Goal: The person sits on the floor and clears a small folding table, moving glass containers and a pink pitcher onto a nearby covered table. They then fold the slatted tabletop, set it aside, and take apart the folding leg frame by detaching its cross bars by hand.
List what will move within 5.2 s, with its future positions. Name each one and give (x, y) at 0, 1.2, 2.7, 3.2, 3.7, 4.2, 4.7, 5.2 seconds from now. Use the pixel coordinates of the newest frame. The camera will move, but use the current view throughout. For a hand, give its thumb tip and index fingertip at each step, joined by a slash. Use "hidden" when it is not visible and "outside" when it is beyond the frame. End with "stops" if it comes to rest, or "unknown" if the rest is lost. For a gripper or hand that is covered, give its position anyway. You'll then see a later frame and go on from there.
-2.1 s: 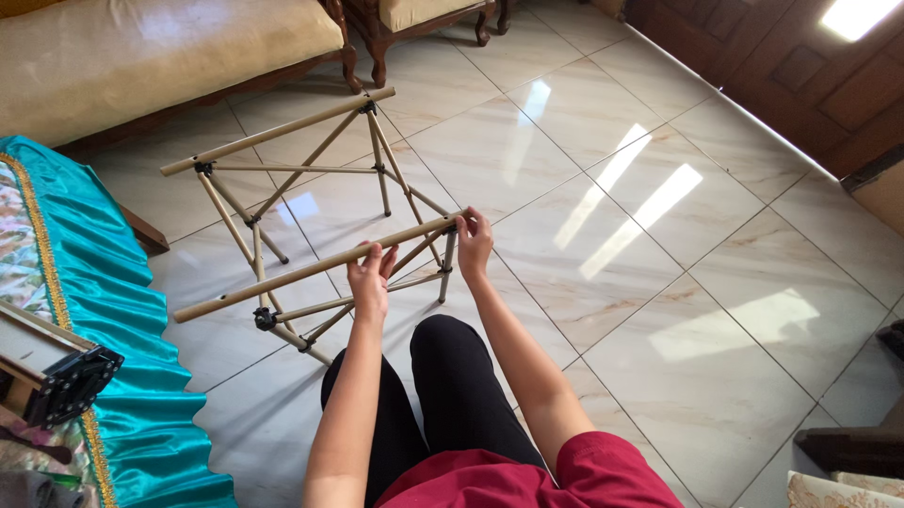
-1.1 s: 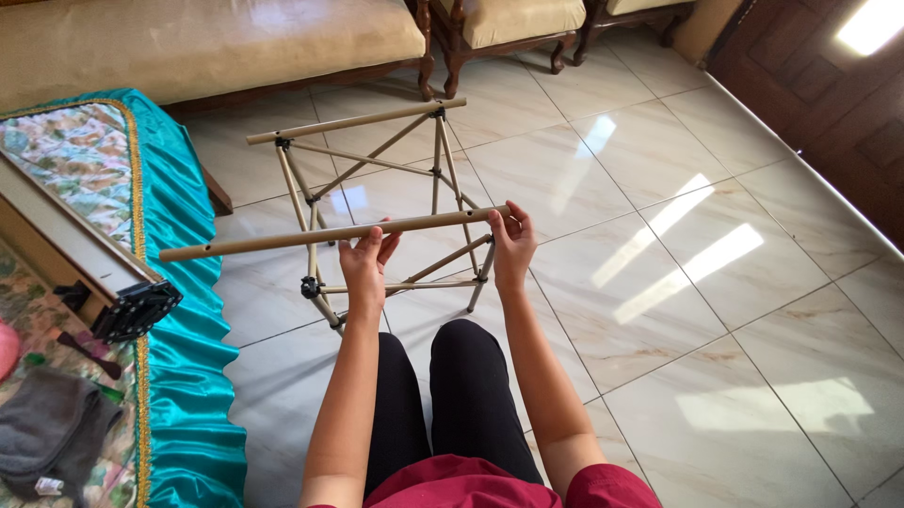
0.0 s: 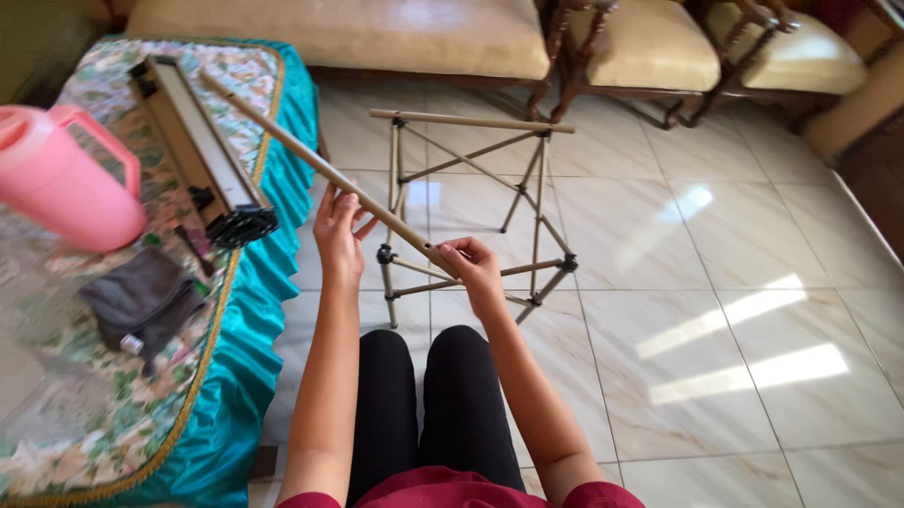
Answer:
tan metal cross bar: (325, 169) (257, 180) (193, 211) (197, 206) (196, 202) (196, 200) stops
left hand: (353, 199)/(336, 179) (283, 235)/(275, 222) (210, 245)/(204, 235) (214, 246)/(205, 235) (226, 250)/(220, 243) (226, 245)/(220, 237) (225, 240)/(220, 233) (222, 250)/(221, 237)
right hand: (446, 248)/(444, 248) (293, 236)/(292, 230) (213, 244)/(220, 237) (228, 270)/(233, 249) (232, 259)/(241, 253) (236, 254)/(242, 252) (231, 250)/(236, 245) (236, 257)/(235, 250)

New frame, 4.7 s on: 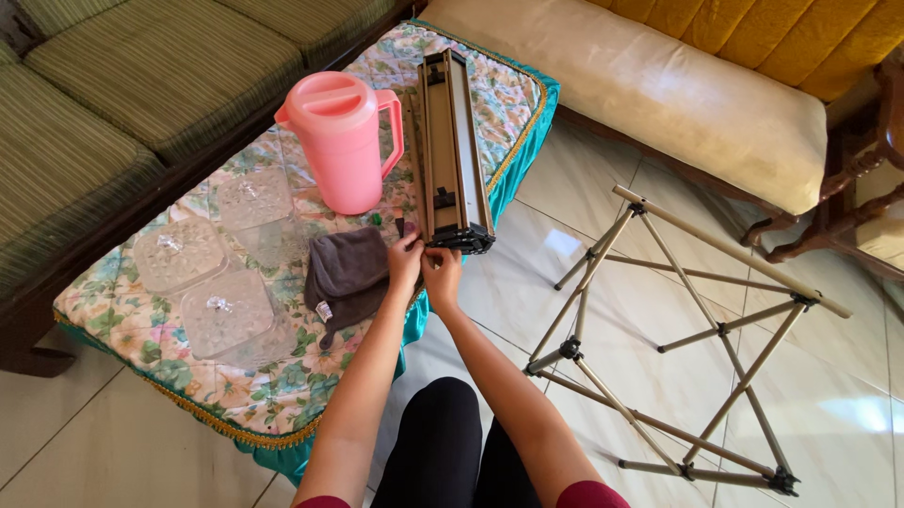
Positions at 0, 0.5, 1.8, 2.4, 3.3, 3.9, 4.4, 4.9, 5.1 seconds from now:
left hand: (420, 240)/(418, 230) (413, 248)/(418, 234) (489, 273)/(491, 255) (567, 324)/(568, 312) (574, 332)/(570, 336) (576, 324)/(575, 329) (589, 322)/(590, 327) stops
right hand: (424, 255)/(430, 253) (425, 265)/(427, 257) (514, 273)/(513, 267) (586, 317)/(585, 311) (564, 336)/(587, 330) (572, 334)/(582, 330) (593, 344)/(608, 332) (595, 350)/(620, 338) (594, 350)/(609, 343)

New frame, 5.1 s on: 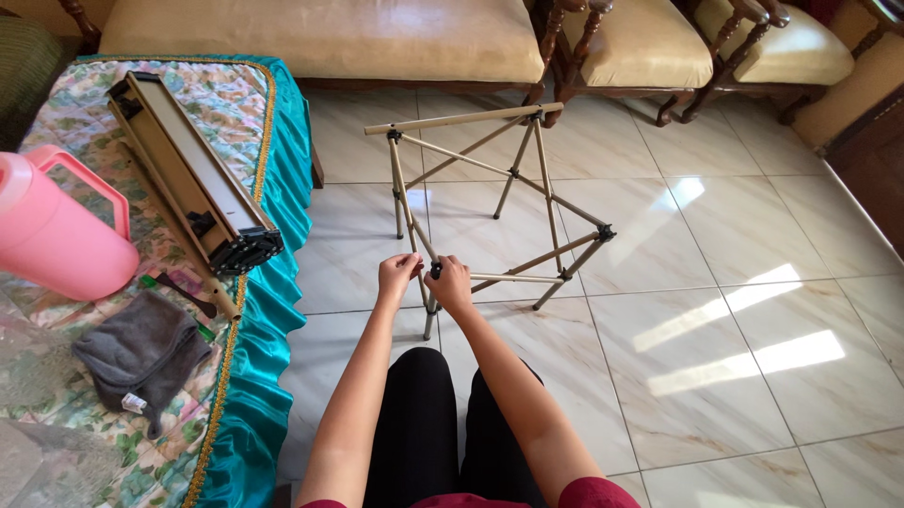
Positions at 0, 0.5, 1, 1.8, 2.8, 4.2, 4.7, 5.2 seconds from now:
folding table leg frame: (490, 216) (470, 206) (450, 207) (449, 211) (464, 220) (480, 236) stops
left hand: (415, 255)/(420, 259) (415, 256)/(420, 261) (405, 250)/(404, 249) (385, 245)/(383, 244) (402, 268)/(404, 272) (379, 265)/(383, 262) stops
right hand: (428, 273)/(437, 260) (453, 279)/(456, 261) (478, 287)/(476, 270) (469, 274)/(463, 274) (510, 283)/(504, 288) (407, 298)/(408, 284) (387, 314)/(399, 277) (390, 309)/(390, 274)

